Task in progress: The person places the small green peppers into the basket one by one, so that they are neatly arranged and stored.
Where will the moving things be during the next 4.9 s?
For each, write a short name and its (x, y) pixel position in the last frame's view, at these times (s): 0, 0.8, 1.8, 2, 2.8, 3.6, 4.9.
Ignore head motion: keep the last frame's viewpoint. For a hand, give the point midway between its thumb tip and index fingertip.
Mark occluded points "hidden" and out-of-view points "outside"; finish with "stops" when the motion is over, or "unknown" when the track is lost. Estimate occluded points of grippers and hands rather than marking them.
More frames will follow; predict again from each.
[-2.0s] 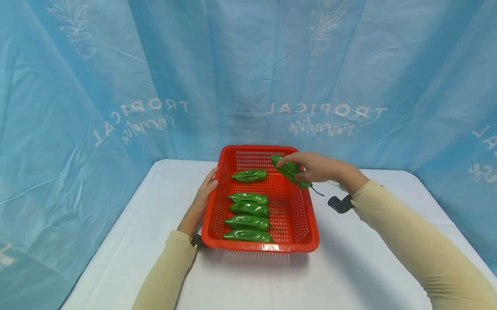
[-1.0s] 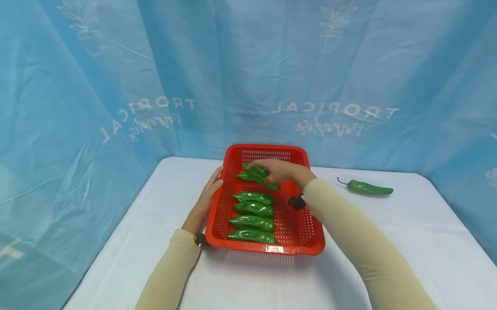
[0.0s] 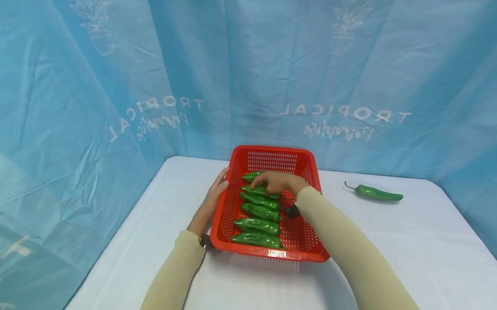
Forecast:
right hand: (260, 192) (258, 193) (334, 176) (350, 184) (355, 186) (372, 193) (367, 193)

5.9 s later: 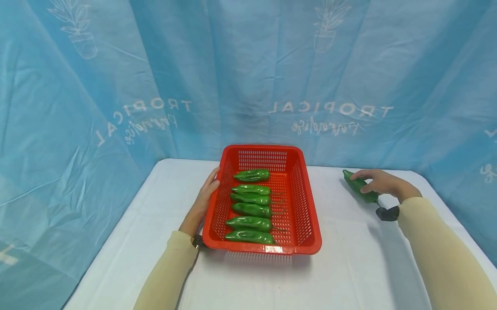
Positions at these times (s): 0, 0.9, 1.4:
green pepper: (360, 187) (364, 172) (342, 158)
right hand: (357, 187) (361, 172) (338, 159)

